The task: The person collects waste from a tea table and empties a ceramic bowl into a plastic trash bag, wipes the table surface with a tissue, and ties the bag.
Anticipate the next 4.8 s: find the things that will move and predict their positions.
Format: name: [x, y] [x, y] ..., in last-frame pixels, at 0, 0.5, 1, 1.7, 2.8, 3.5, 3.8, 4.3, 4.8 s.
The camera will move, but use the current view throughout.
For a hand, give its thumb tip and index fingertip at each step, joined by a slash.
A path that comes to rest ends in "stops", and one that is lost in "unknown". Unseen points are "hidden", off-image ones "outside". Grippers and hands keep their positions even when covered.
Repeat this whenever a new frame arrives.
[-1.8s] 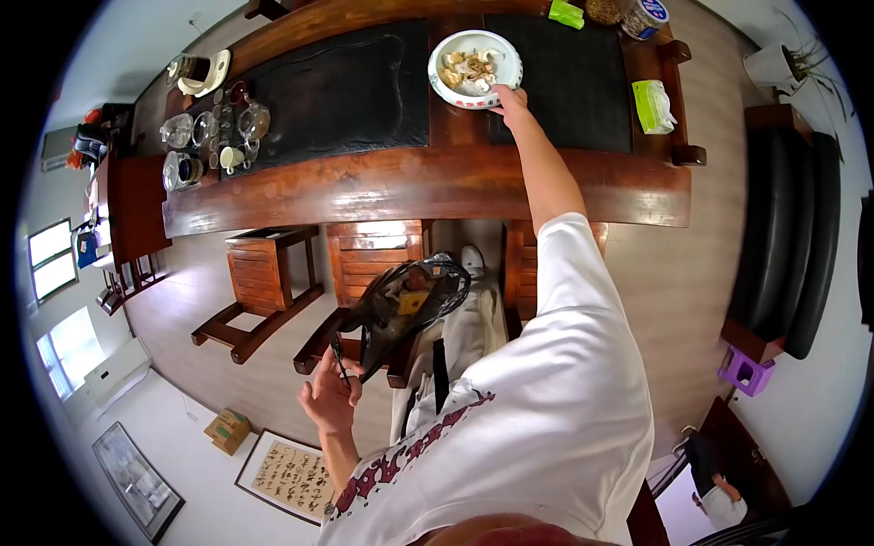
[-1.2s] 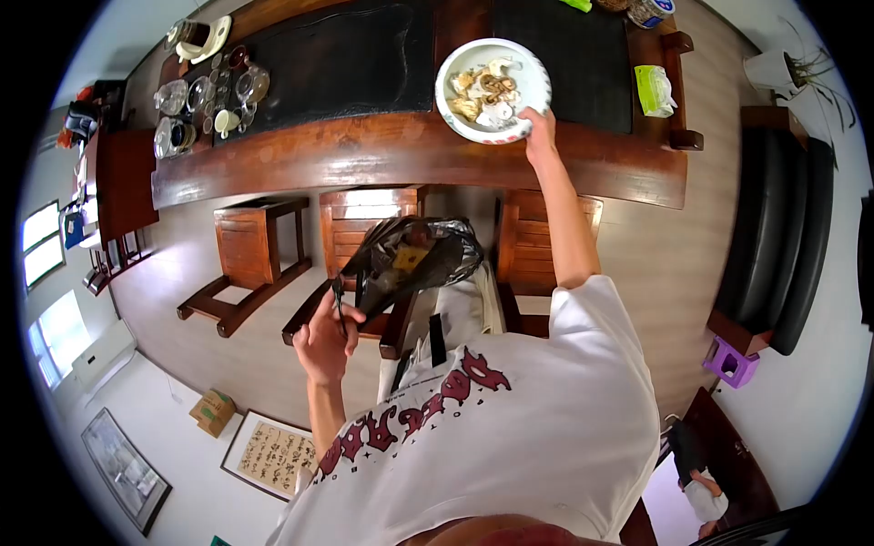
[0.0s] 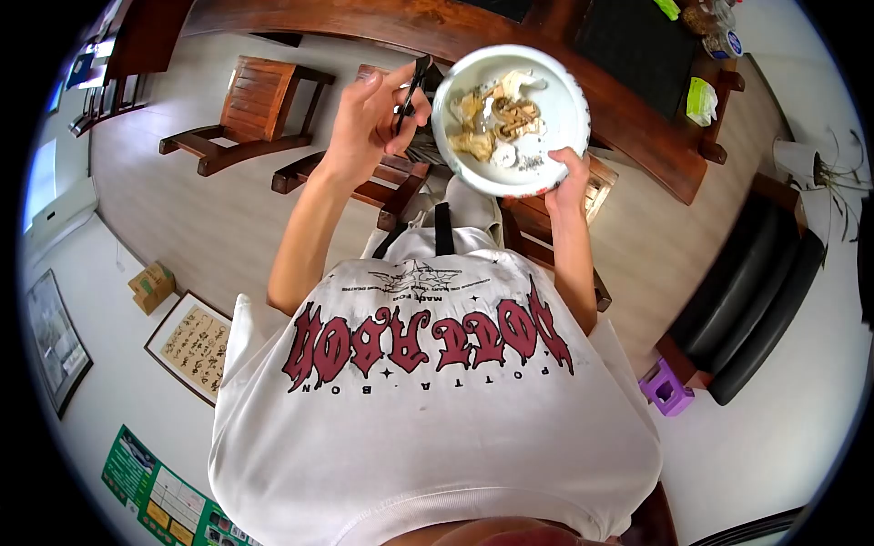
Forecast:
white ceramic bowl: [511, 120] [509, 134] [503, 145] [492, 103] [433, 91] [438, 69] [447, 59] [415, 65] [409, 67]
black plastic trash bag: [426, 102] [442, 110] [448, 113] [445, 144] [400, 141] [381, 126] [368, 131] [362, 145] [359, 139]
crumpled yellowish waste scraps: [486, 123] [490, 140] [491, 152] [476, 106] hidden hidden [423, 76] hidden hidden
left hand: [376, 68]/[432, 72] [400, 90]/[450, 86] [384, 88]/[446, 85] [383, 70]/[455, 64] [293, 71]/[387, 41] [255, 52]/[347, 25] [241, 62]/[335, 29] [233, 75]/[318, 38] [226, 85]/[311, 37]
right hand: [555, 150]/[554, 126] [547, 151]/[543, 132] [531, 153]/[532, 134] [500, 129]/[531, 85] [457, 126]/[465, 72] [464, 87]/[453, 38] [470, 79]/[475, 27] [442, 101]/[444, 48] [437, 100]/[438, 48]

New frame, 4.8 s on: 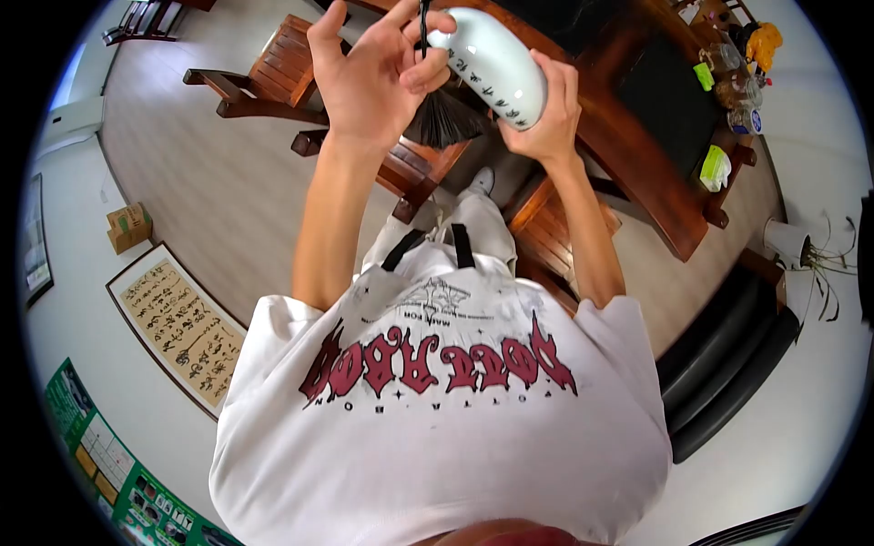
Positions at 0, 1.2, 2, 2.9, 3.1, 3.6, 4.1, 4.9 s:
white ceramic bowl: [494, 66] [577, 149] [579, 258] [557, 373] [572, 380] [616, 372] [635, 347] [651, 363]
black plastic trash bag: [445, 117] [497, 125] [540, 130] [551, 194] [578, 224] [646, 290] [670, 331] [636, 383]
crumpled yellowish waste scraps: hidden [551, 141] [560, 236] [541, 352] [557, 361] [605, 358] [623, 338] [642, 356]
left hand: outside [375, 31]/[474, 49] [464, 5]/[508, 31] [576, 155]/[572, 166] [591, 186]/[584, 198] [654, 260]/[650, 259] [678, 324]/[686, 320] [652, 381]/[674, 370]
right hand: [509, 109]/[534, 57] [607, 194]/[603, 167] [588, 305]/[589, 282] [547, 415]/[559, 401] [563, 419]/[570, 404] [614, 404]/[615, 388] [646, 376]/[641, 356] [661, 378]/[657, 367]

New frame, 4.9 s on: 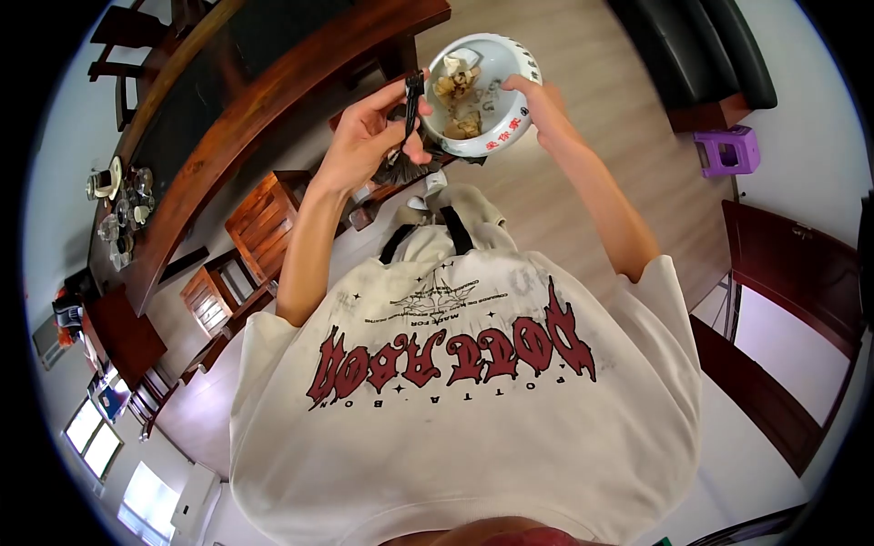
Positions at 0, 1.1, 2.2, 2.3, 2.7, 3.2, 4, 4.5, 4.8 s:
white ceramic bowl: [481, 96] [450, 100] [353, 96] [354, 91] [427, 47] [591, 47] [608, 12] [613, 3] [615, 1]
black plastic trash bag: [407, 153] [386, 143] [310, 171] [311, 170] [365, 123] outside outside outside [444, 17]
crumpled yellowish waste scraps: [460, 109] [437, 112] hidden hidden [397, 76] [572, 62] [590, 26] [595, 20] [595, 17]
left hand: [412, 125]/[424, 77] [374, 152]/[381, 91] [280, 123]/[271, 63] [281, 120]/[268, 61] [303, 91]/[284, 44] outside outside outside [338, 62]/[321, 31]
right hand: [507, 85]/[506, 84] [467, 119]/[494, 79] [394, 123]/[378, 69] [391, 117]/[383, 63] [470, 53]/[467, 37] [630, 55]/[624, 47] [646, 18]/[631, 9] [655, 11]/outside [655, 9]/outside

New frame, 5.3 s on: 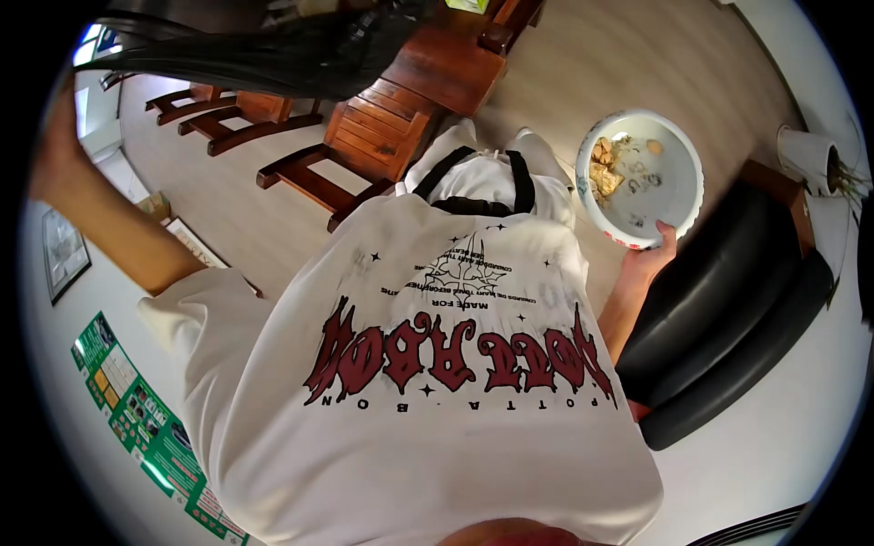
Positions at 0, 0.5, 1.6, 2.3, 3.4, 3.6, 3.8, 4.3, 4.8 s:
white ceramic bowl: [640, 179] [636, 181] [636, 186] [633, 162] [456, 93] [457, 98] [464, 90] [501, 42] [499, 44]
black plastic trash bag: [300, 52] [256, 50] [401, 11] [483, 97] [388, 173] [387, 168] [397, 155] [418, 141] [374, 173]
crumpled yellowish waste scraps: [604, 171] [603, 174] [606, 176] [590, 161] hidden hidden hidden [478, 66] [480, 68]
right hand: [661, 222]/[667, 203] [658, 222]/[664, 200] [654, 224]/[659, 209] [655, 211]/[674, 185] [504, 108]/[480, 91] [506, 112]/[481, 96] [508, 114]/[500, 75] [546, 80]/[551, 20] [548, 79]/[546, 16]

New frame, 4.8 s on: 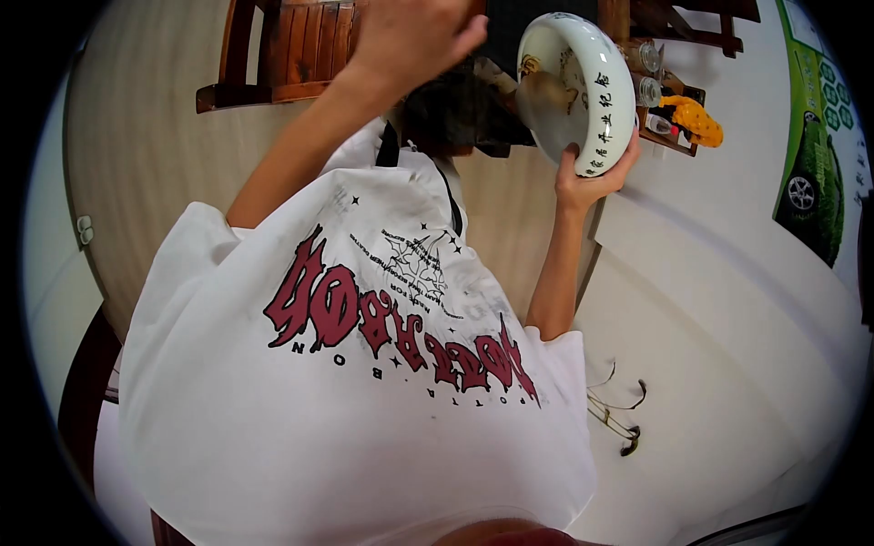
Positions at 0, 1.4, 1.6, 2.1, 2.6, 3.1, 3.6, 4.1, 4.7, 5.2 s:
white ceramic bowl: [576, 94] [586, 97] [590, 99] [607, 107] [600, 101] [583, 88] [580, 84] [565, 93] [526, 102] [537, 123]
crumpled yellowish waste scraps: [541, 90] [560, 99] [551, 80] [522, 76] hidden hidden hidden hidden hidden hidden
left hand: [483, 14]/outside [546, 113]/[554, 93] [538, 86]/[546, 69] [505, 75]/[507, 63] [540, 111]/[540, 94] [555, 111]/[545, 88] [522, 89]/[521, 79] outside [536, 67]/[526, 37] [544, 88]/[545, 54]
right hand: [579, 145]/[632, 122] [582, 142]/[638, 123] [585, 143]/[639, 126] [600, 151]/[654, 136] [592, 145]/[648, 129] [573, 138]/[631, 112] [570, 131]/[625, 105] [556, 138]/[610, 115] [511, 143]/[518, 131] [507, 163]/[509, 158]

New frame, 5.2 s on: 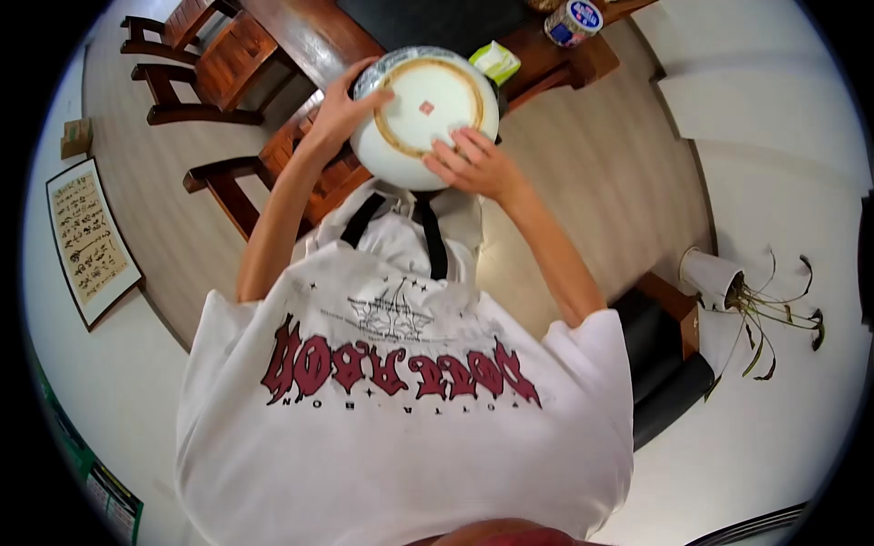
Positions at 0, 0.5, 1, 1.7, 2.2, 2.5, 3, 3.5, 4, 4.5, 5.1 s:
white ceramic bowl: [425, 117] [433, 84] [472, 60] [465, 59] [506, 63] [514, 81] [485, 91] [497, 94] [525, 103] [502, 17] outside
left hand: [390, 95]/[382, 63] [347, 34]/[379, 42] [421, 100]/[415, 84] [453, 89]/[447, 87] [383, 101]/[381, 99] [400, 102]/[392, 98] [493, 56]/[483, 50] [423, 84]/[412, 80] [400, 105]/[402, 105] [312, 47]/[291, 41] [320, 45]/[293, 41]
right hand: [442, 165]/[426, 166] [457, 127]/[496, 77] [497, 109]/[536, 61] [487, 109]/[534, 62] [532, 107]/[562, 83] [539, 123]/[568, 100] [513, 136]/[542, 107] [528, 134]/[553, 110] [547, 147]/[577, 128] [543, 37]/[544, 34] outside

